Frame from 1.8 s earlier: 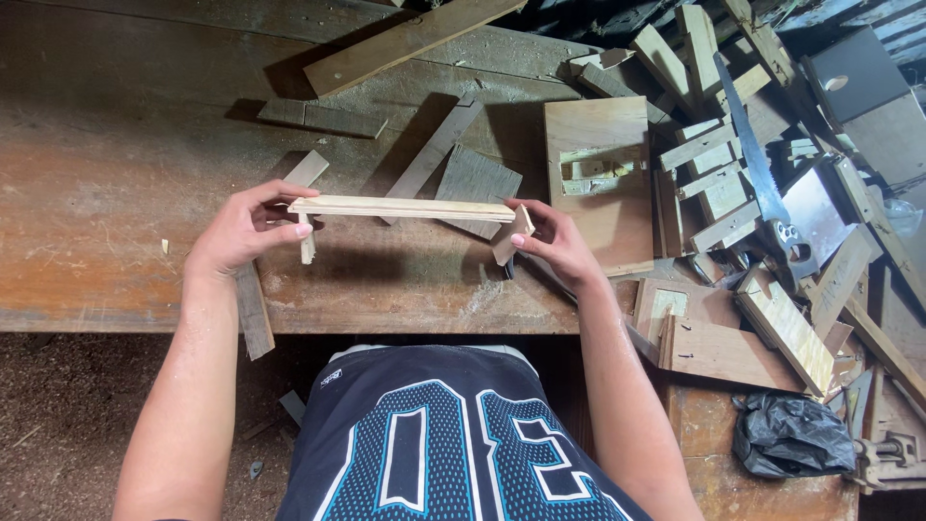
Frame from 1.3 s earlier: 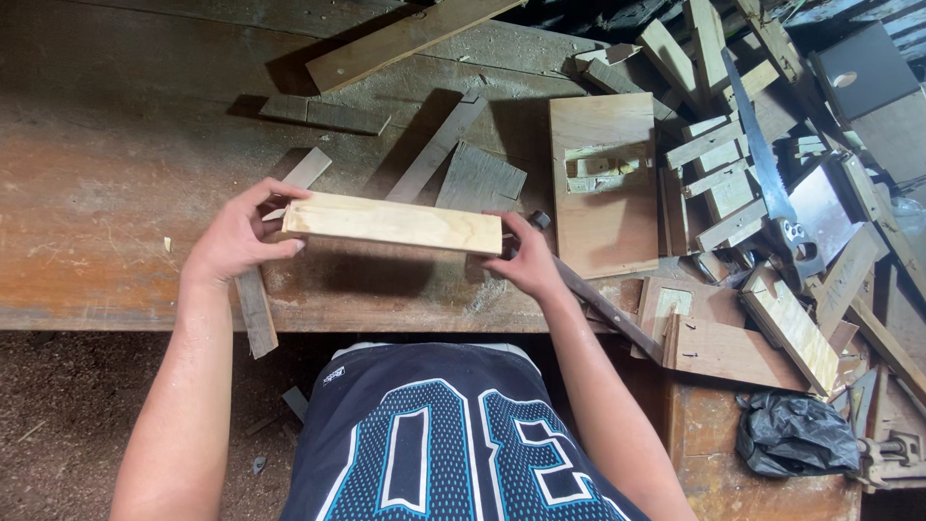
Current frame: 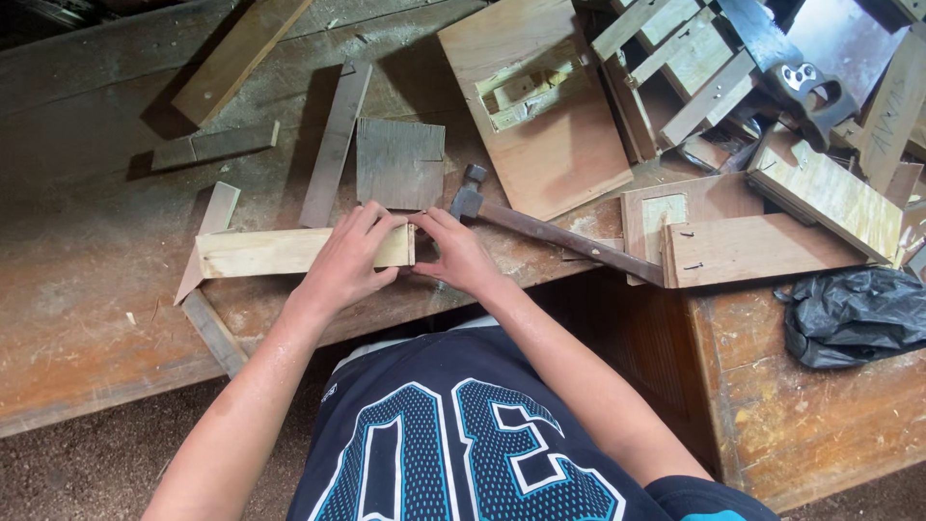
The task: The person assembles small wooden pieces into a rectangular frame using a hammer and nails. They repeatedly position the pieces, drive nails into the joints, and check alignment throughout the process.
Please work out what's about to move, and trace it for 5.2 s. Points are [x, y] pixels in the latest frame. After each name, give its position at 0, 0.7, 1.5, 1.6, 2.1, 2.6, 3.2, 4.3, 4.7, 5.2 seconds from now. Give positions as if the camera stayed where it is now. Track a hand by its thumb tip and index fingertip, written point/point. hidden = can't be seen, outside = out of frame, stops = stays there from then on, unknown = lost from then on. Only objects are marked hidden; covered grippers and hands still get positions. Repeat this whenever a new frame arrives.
small metal nail: hidden hidden hidden [460, 257] [422, 249] [414, 245] hidden hidden hidden [404, 239]
left hand: [395, 273]/[404, 220] [408, 278]/[414, 227] [414, 284]/[414, 219] [409, 281]/[411, 230] [403, 282]/[406, 229] [411, 282]/[411, 236] [398, 287]/[400, 231] [384, 294]/[385, 229] [394, 290]/[393, 229] [405, 279]/[403, 228]
right hand: [414, 271]/[410, 218] [419, 272]/[416, 221] [475, 245]/[461, 225] [474, 247]/[463, 235] [428, 248]/[428, 241] [424, 247]/[422, 239] [419, 277]/[415, 229] [405, 281]/[397, 225] [411, 281]/[408, 222] [420, 241]/[411, 232]

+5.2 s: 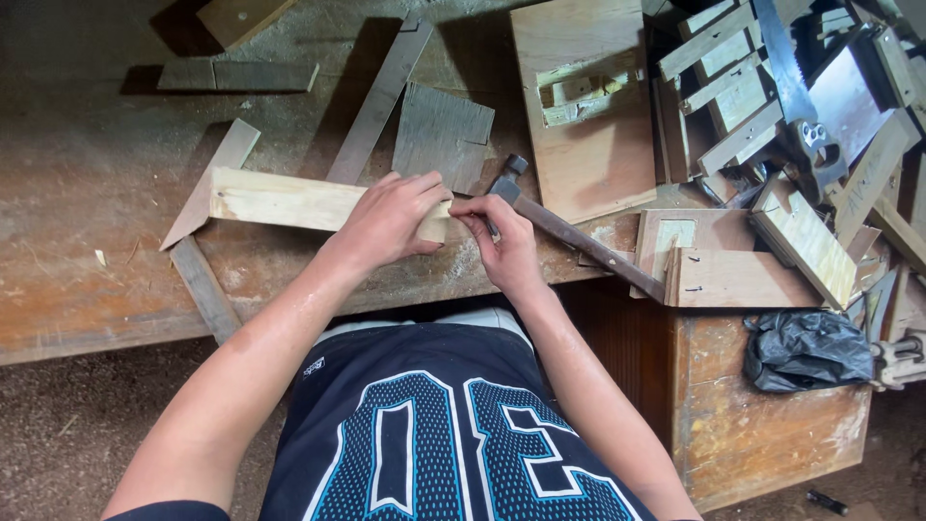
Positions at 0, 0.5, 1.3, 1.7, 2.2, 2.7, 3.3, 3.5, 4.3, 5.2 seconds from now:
long pale wooden plank: [330, 205] [330, 205] [331, 208] [333, 206] [341, 202] [326, 204] [320, 191] [318, 194] [319, 196] [311, 193]
claw hammer with wooden handle: [574, 237] [574, 237] [574, 237] [574, 237] [573, 218] [534, 233] [503, 235] [497, 243] [498, 250] [446, 171]
left hand: [435, 253]/[444, 200] [437, 251]/[446, 199] [445, 230]/[435, 207] [444, 231]/[437, 221] [456, 226]/[448, 221] [442, 226]/[434, 218] [436, 215]/[429, 204] [435, 217]/[431, 202] [435, 216]/[432, 206] [433, 222]/[433, 213]
right hand: [465, 216]/[460, 206] [451, 219]/[450, 213] [459, 223]/[447, 213] [457, 233]/[448, 210] [556, 228]/[589, 206] [541, 246]/[554, 237] [499, 274]/[503, 272] [495, 284]/[500, 282] [490, 287]/[500, 281] [441, 204]/[451, 212]

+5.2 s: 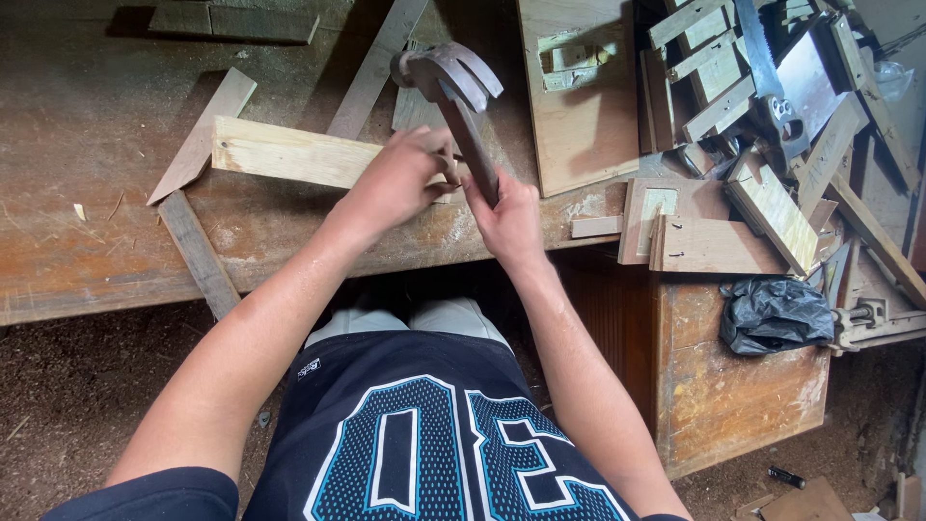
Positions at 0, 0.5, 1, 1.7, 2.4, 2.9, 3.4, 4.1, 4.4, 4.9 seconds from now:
claw hammer with wooden handle: [472, 145] [454, 163] [453, 162] [479, 166] [532, 201] [530, 208] [510, 237] [522, 227] stops
left hand: [455, 196]/[455, 187] [450, 178]/[442, 155] [454, 182]/[445, 162] [455, 189]/[445, 184] [456, 188]/[454, 178] [453, 187]/[450, 178] [446, 185]/[447, 182] [450, 185]/[445, 177] [447, 187]/[445, 182] [445, 186]/[446, 185]
right hand: [465, 178]/[471, 187] [465, 180]/[473, 173] [463, 180]/[473, 177] [477, 193]/[493, 193] [518, 234]/[528, 236] [518, 240]/[526, 243] [509, 271]/[519, 272] stops

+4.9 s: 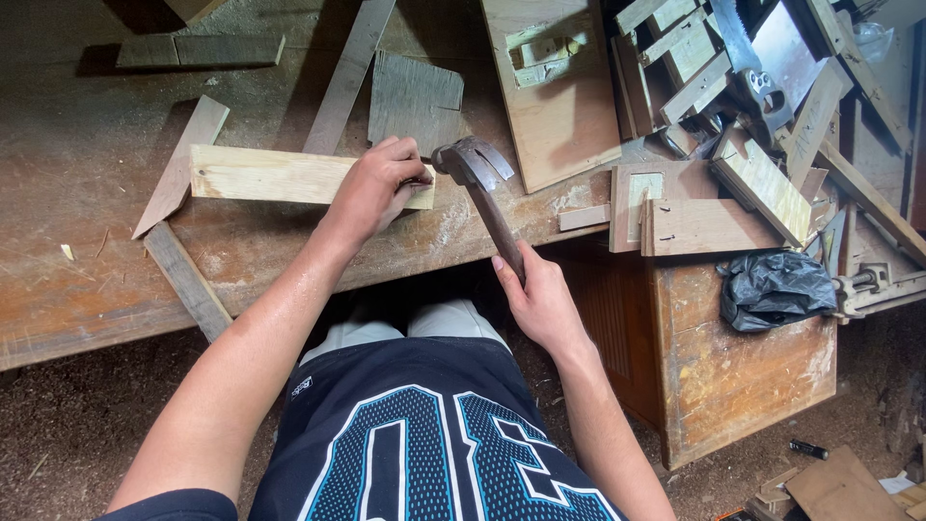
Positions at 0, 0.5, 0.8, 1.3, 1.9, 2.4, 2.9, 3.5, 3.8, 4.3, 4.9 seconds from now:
claw hammer with wooden handle: [495, 224] [494, 226] [494, 225] [496, 234] [488, 241] [483, 253] [485, 250] [489, 257] [484, 253] [485, 251] [496, 248]
right hand: [497, 259]/[503, 267] [495, 261]/[503, 268] [496, 260]/[504, 267] [499, 267]/[504, 277] [492, 274]/[502, 281] [483, 284]/[493, 292] [488, 284]/[501, 289] [491, 289]/[501, 297] [485, 284]/[494, 289] [489, 285]/[498, 292] [494, 282]/[504, 292]

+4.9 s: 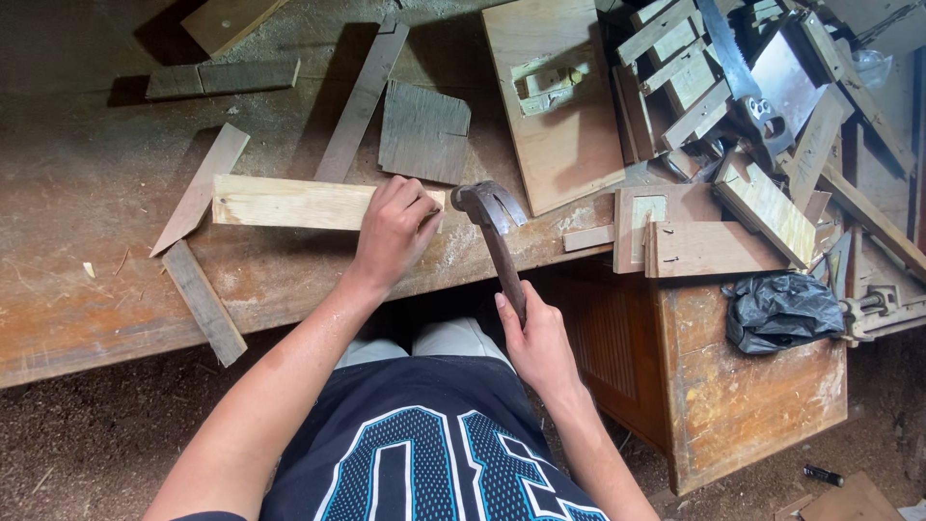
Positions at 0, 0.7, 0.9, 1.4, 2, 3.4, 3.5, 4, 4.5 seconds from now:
long pale wooden plank: [328, 205] [325, 199] [323, 202] [326, 203] [326, 195] [342, 160] [342, 161] [345, 164] [334, 154]
claw hammer with wooden handle: [502, 262] [494, 265] [501, 260] [492, 270] [500, 266] [526, 200] [522, 196] [528, 186] [512, 185]
left hand: [440, 216]/[431, 213] [441, 212]/[433, 210] [437, 214]/[431, 209] [441, 214]/[433, 210] [438, 212]/[431, 205] [428, 182]/[445, 122] [429, 179]/[441, 117] [437, 185]/[434, 137] [423, 181]/[425, 124]
right hand: [500, 295]/[510, 305] [493, 295]/[502, 300] [501, 295]/[510, 302] [492, 299]/[502, 309] [496, 296]/[505, 305] [518, 240]/[522, 241] [515, 234]/[520, 240] [520, 225]/[525, 231] [502, 221]/[508, 226]

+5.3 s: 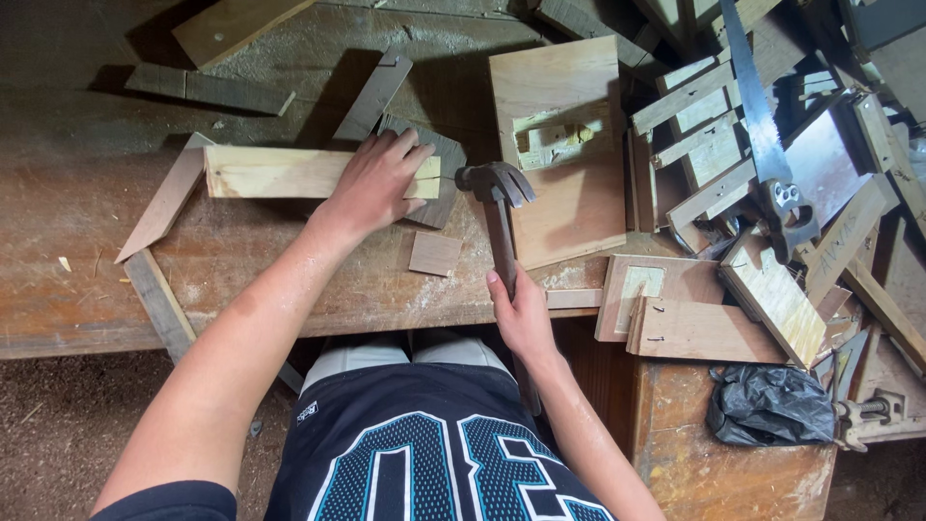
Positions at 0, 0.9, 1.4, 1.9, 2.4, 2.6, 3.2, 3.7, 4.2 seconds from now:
long pale wooden plank: [323, 174] [327, 179] [339, 189] [338, 185] [342, 185] [341, 182] [336, 190] stops
small square plywood piece: [434, 253] [434, 253] [434, 253] [444, 243] [466, 198] [467, 195] [458, 216] hidden hidden
claw hammer with wooden handle: [502, 240] [562, 204] [570, 224] stops
small metal nail: hidden [439, 181] [451, 193] [453, 188] [457, 186] [456, 179] [449, 194] [447, 207] [451, 205]
left hand: [420, 206]/[427, 147] [410, 211]/[427, 150] [419, 222]/[437, 167] [419, 223]/[437, 161] [423, 223]/[439, 161] [424, 214]/[443, 148] [426, 226]/[441, 166] [432, 236]/[444, 180] [443, 239]/[448, 177]
right hand: [490, 274]/[497, 275] [556, 232]/[577, 226] [453, 279]/[485, 232] [444, 262]/[468, 223] [444, 213]/[462, 158] [437, 207]/[454, 142] [441, 239]/[457, 175] [429, 233]/[446, 170] [437, 233]/[449, 175]

